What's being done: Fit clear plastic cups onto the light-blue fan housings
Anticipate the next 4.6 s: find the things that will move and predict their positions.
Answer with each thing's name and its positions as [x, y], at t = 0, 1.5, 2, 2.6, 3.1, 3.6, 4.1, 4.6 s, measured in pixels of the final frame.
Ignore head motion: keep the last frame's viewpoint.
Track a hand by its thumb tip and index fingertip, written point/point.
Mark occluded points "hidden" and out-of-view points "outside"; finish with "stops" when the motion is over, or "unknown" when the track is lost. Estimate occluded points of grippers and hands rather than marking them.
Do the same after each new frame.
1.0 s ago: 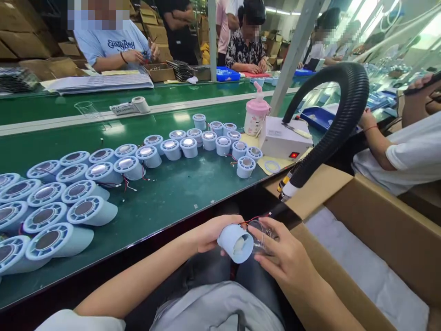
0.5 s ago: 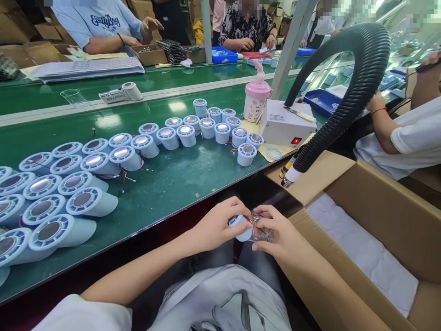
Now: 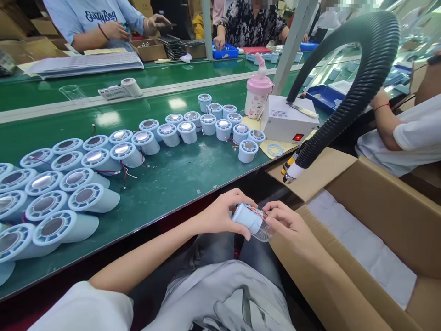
light-blue fan housing: [247, 219] [270, 183] [267, 191] [265, 224] [263, 235] [262, 239] [262, 241] [262, 244]
clear plastic cup: [260, 227] [280, 189] [275, 195] [272, 227] [271, 238] [269, 241] [268, 244] [270, 247]
left hand: [253, 238]/[257, 209] [280, 186]/[274, 179] [271, 200]/[271, 185] [262, 252]/[271, 206] [257, 265]/[277, 218] [254, 270]/[275, 221] [253, 274]/[276, 222] [256, 273]/[275, 228]
right hand: [266, 218]/[267, 230] [276, 199]/[280, 182] [272, 208]/[274, 193] [275, 245]/[276, 220] [278, 253]/[276, 226] [281, 241]/[274, 227] [281, 224]/[273, 240] [275, 223]/[268, 264]

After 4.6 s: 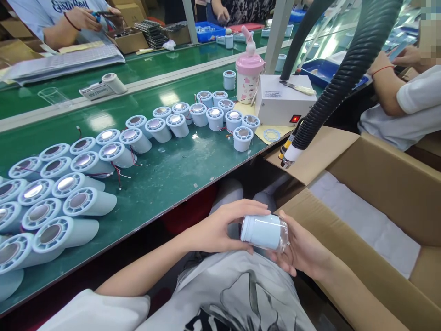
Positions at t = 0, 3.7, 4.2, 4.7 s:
light-blue fan housing: hidden [137, 214] [134, 214] [162, 243]

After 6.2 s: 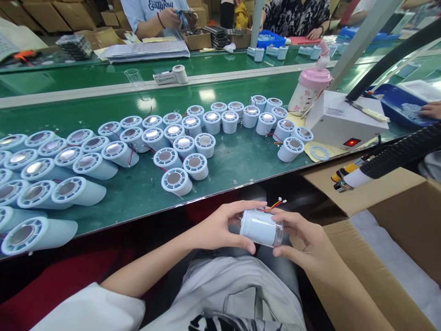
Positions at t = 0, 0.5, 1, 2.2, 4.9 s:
light-blue fan housing: [258, 227] [260, 229] [260, 230] [260, 226] [41, 185]
left hand: [258, 253]/[268, 206] [254, 263]/[269, 209] [253, 260]/[270, 211] [259, 250]/[265, 206] outside/[16, 185]
right hand: [272, 248]/[271, 221] [276, 246]/[272, 217] [278, 222]/[269, 218] [295, 225]/[269, 214] unknown

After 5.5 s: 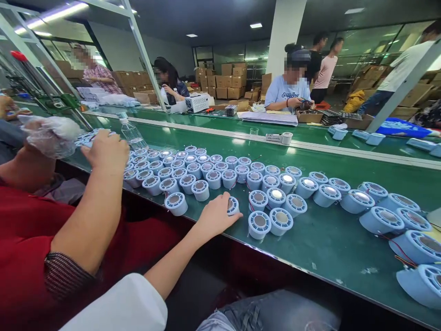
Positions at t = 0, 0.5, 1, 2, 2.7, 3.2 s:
light-blue fan housing: [232, 207] [267, 301] [285, 312] [308, 327] outside outside
left hand: [244, 217]/[233, 206] [306, 272]/[302, 300] [335, 323]/[338, 326] outside/[356, 311] outside/[370, 329] outside

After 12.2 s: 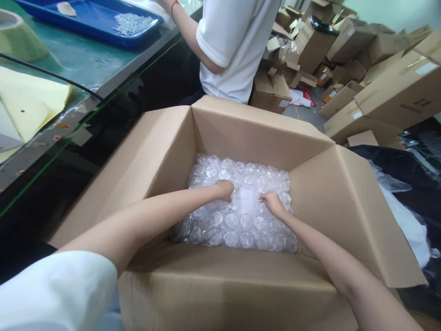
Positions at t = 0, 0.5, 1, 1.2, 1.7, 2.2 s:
thin clear plastic film: [245, 199] [254, 189] [261, 185] [260, 185] [240, 161] [248, 165]
right hand: [256, 198]/[257, 196] [267, 174]/[268, 175] [288, 167]/[292, 169] [277, 173]/[279, 174] [263, 183]/[266, 179] [267, 184]/[269, 182]

